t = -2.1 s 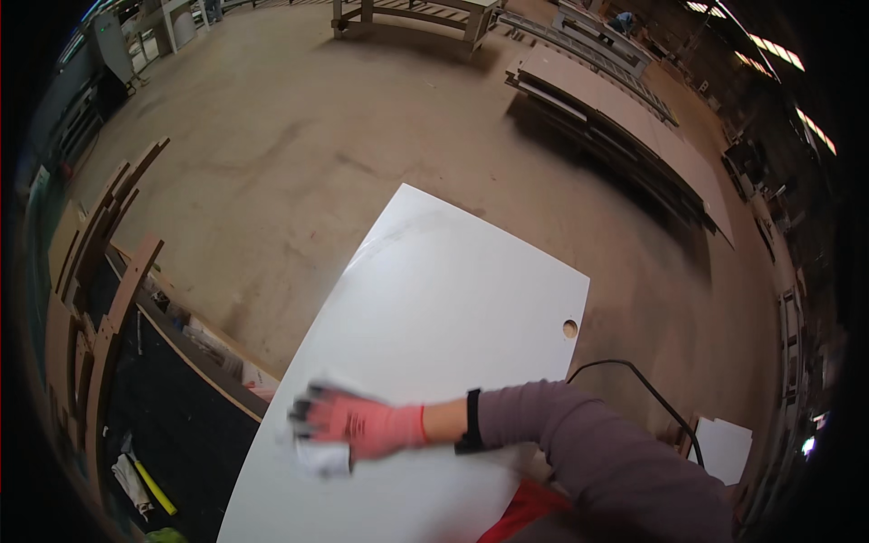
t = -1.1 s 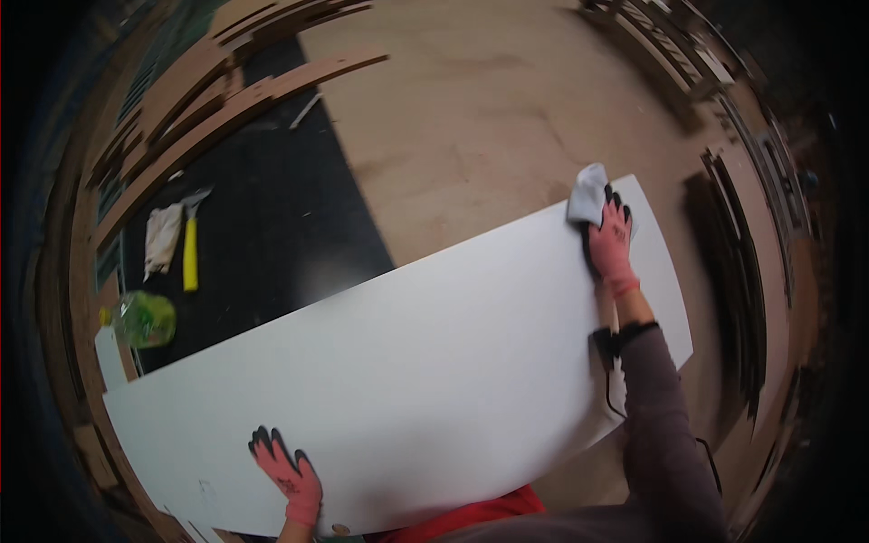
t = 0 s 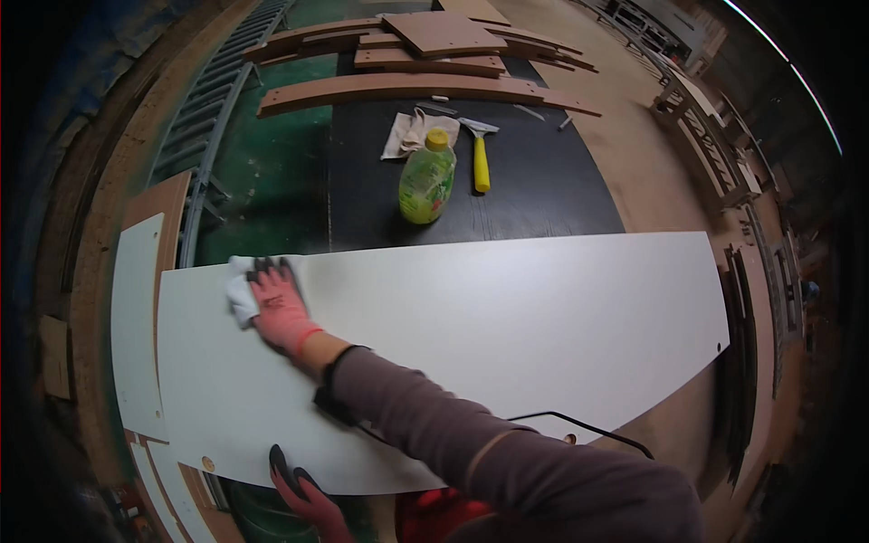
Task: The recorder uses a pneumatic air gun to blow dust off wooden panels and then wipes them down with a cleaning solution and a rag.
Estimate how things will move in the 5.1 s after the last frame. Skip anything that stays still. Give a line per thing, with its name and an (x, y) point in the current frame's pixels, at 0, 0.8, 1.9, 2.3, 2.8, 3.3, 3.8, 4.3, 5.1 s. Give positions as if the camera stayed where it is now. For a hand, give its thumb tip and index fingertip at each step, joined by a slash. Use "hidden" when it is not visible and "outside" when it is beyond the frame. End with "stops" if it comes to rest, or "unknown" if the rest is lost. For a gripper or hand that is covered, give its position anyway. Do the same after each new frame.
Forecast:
white cleaning rag: (250, 288) (293, 269) (173, 436) (211, 335) (193, 470) (393, 468) (232, 446) (234, 463) (306, 442)
left hand: (291, 479)/(268, 462) (184, 445)/(176, 435) (191, 450)/(189, 436) (209, 469)/(220, 460) (175, 447)/(182, 437) (165, 412)/(178, 405) (162, 411)/(181, 410) (167, 413)/(188, 415) (162, 387)/(174, 381)
right hand: (251, 312)/(253, 278) (296, 297)/(304, 261) (188, 453)/(172, 433) (221, 355)/(215, 327) (206, 498)/(190, 474) (387, 488)/(396, 469) (251, 463)/(234, 434) (252, 484)/(234, 448) (296, 453)/(316, 434)

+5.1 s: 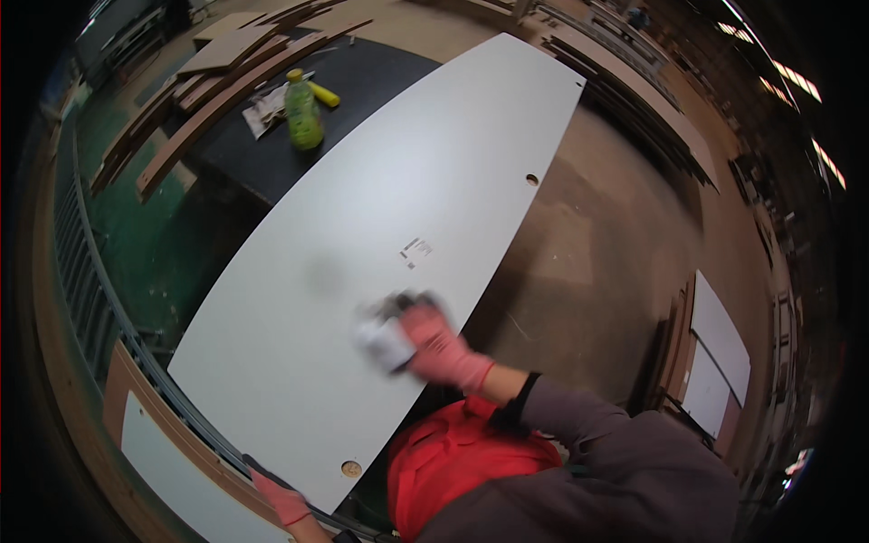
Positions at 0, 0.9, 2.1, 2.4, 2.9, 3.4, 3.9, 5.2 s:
white cleaning rag: (390, 337) (488, 220) (479, 255) (514, 224) (511, 189) (565, 105) (551, 149) (560, 101)
left hand: (253, 460)/(257, 448) (273, 432)/(246, 420) (455, 288)/(433, 266) (453, 286)/(430, 267) (451, 286)/(428, 268) (463, 278)/(434, 263) (466, 271)/(432, 254) (513, 245)/(502, 204)
right hand: (392, 357)/(389, 319) (474, 253)/(481, 224) (497, 273)/(483, 260) (530, 242)/(513, 228) (525, 208)/(514, 186) (560, 116)/(568, 107) (558, 167)/(552, 152) (556, 113)/(559, 99)

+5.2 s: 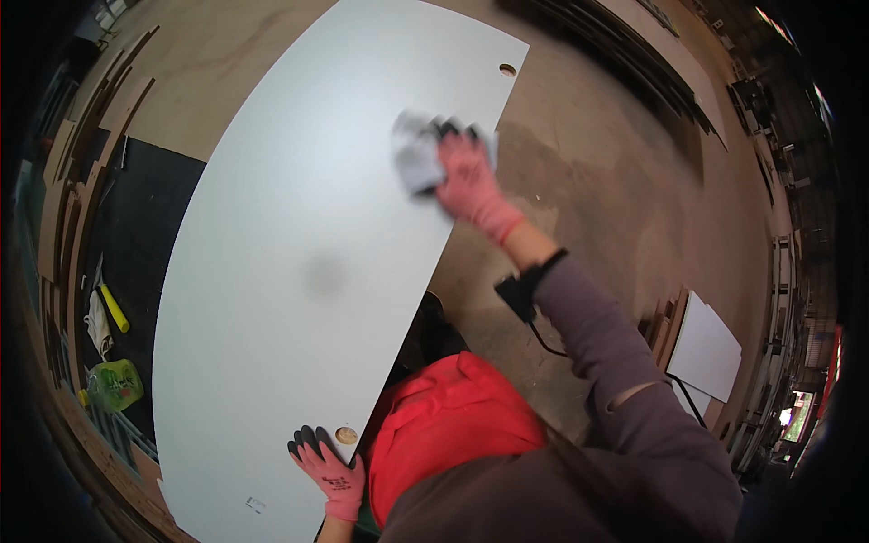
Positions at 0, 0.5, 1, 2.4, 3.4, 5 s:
white cleaning rag: (428, 155) (311, 292) (416, 209) (416, 103) (396, 135) (446, 37)
left hand: (352, 459)/(318, 441) (344, 454)/(306, 445) (345, 449)/(304, 436) (348, 459)/(304, 438) (333, 445)/(301, 443) (330, 444)/(299, 443)
right hand: (417, 191)/(424, 151) (322, 300)/(306, 278) (413, 227)/(414, 199) (410, 129)/(413, 98) (400, 173)/(400, 130) (442, 54)/(448, 35)

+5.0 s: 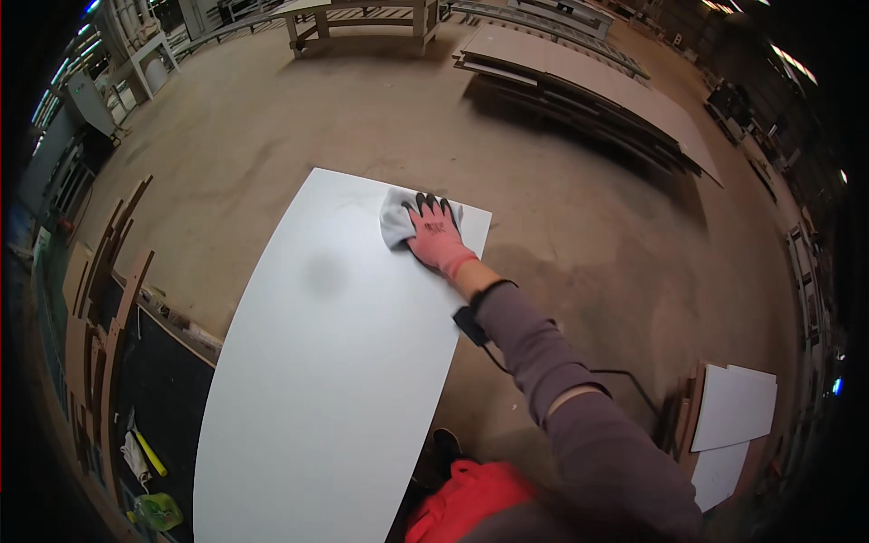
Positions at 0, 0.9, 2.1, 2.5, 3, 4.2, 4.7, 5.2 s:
white cleaning rag: (409, 217) (407, 397) (418, 492) (392, 522) (351, 310) (450, 367) (470, 371) outside
long white wooden panel: (319, 441) (319, 441) outside outside (176, 445) (289, 512) (347, 483) (298, 526)
right hand: (407, 240)/(411, 211) (419, 414)/(396, 388) (428, 484)/(415, 479) (372, 499)/(317, 478) (335, 286)/(315, 298) (458, 355)/(442, 346) (472, 350)/(459, 341) outside

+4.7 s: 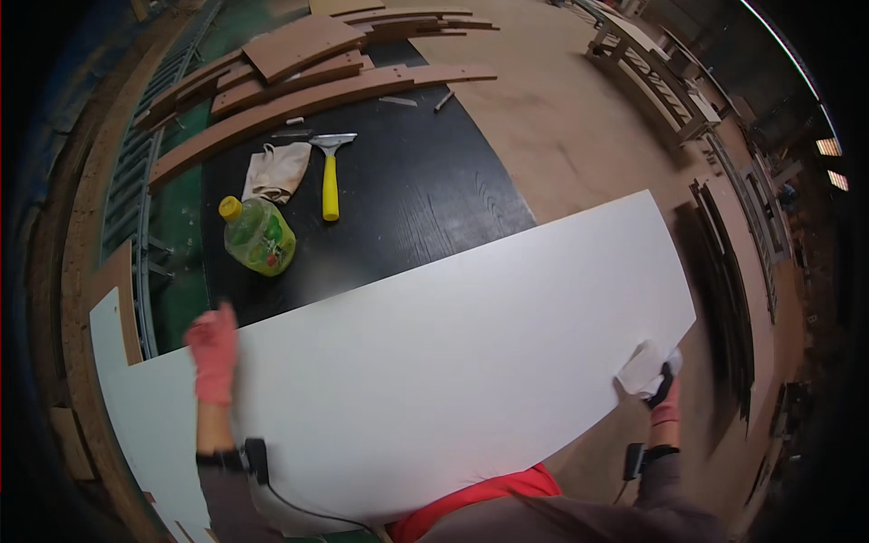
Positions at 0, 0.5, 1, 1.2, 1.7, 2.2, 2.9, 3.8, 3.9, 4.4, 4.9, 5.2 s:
white cleaning rag: (646, 371) (327, 389) (465, 257) (353, 308) (406, 288) (378, 287) (318, 309) (613, 172) (618, 172) (520, 218) (585, 185) (632, 204)
long white wooden panel: (428, 380) (455, 352) stops
left hand: (215, 314)/(214, 326) (193, 342)/(183, 336) (193, 348)/(188, 346) (192, 350)/(188, 348) (187, 354)/(182, 352) (183, 353)/(179, 354) (184, 344)/(177, 338) (386, 270)/(377, 245) (387, 269)/(377, 246) (373, 270)/(359, 249) (391, 262)/(384, 241) (379, 263)/(373, 242)
right hand: (665, 359)/(656, 349) (351, 398)/(338, 367) (470, 281)/(477, 258) (362, 321)/(362, 299) (401, 311)/(405, 279) (394, 301)/(397, 278) (324, 333)/(318, 300) (612, 179)/(621, 172) (616, 178)/(626, 172) (523, 239)/(520, 219) (576, 196)/(587, 181) (628, 216)/(641, 208)

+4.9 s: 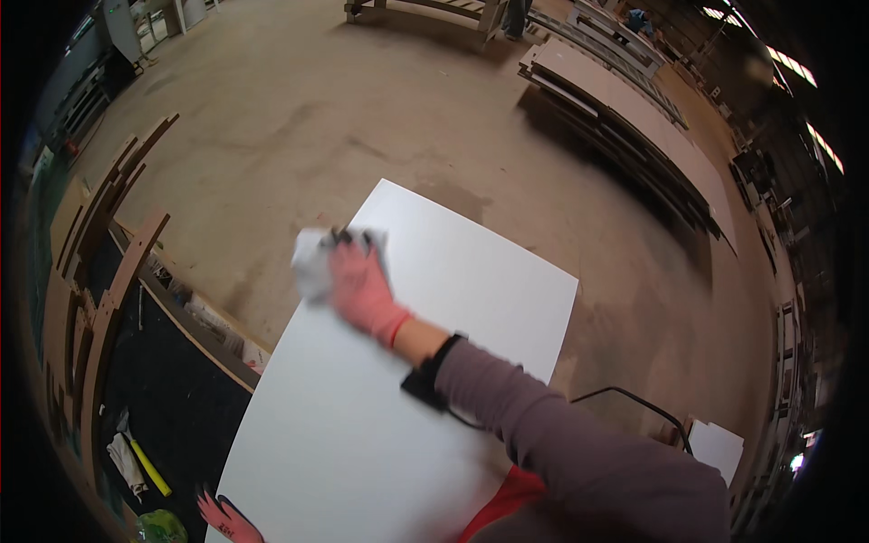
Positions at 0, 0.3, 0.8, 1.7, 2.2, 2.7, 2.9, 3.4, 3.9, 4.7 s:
white cleaning rag: (326, 262) (424, 209) (610, 310) (546, 294) (549, 325) (483, 249) (390, 276) (320, 276) (461, 469) (402, 470)
left hand: (222, 498)/(205, 485) (220, 494)/(204, 482) (215, 491)/(199, 479) (200, 483)/(182, 471) (200, 483)/(182, 471) (203, 492)/(184, 480) (207, 487)/(189, 474) (212, 494)/(198, 485) (218, 494)/(202, 482) (216, 481)/(199, 471)
right hand: (322, 292)/(328, 251) (426, 231)/(443, 200) (601, 326)/(596, 323) (547, 323)/(557, 295) (545, 351)/(559, 327) (482, 281)/(489, 248) (376, 319)/(379, 263) (323, 318)/(330, 286) (486, 475)/(464, 463) (416, 481)/(400, 465)

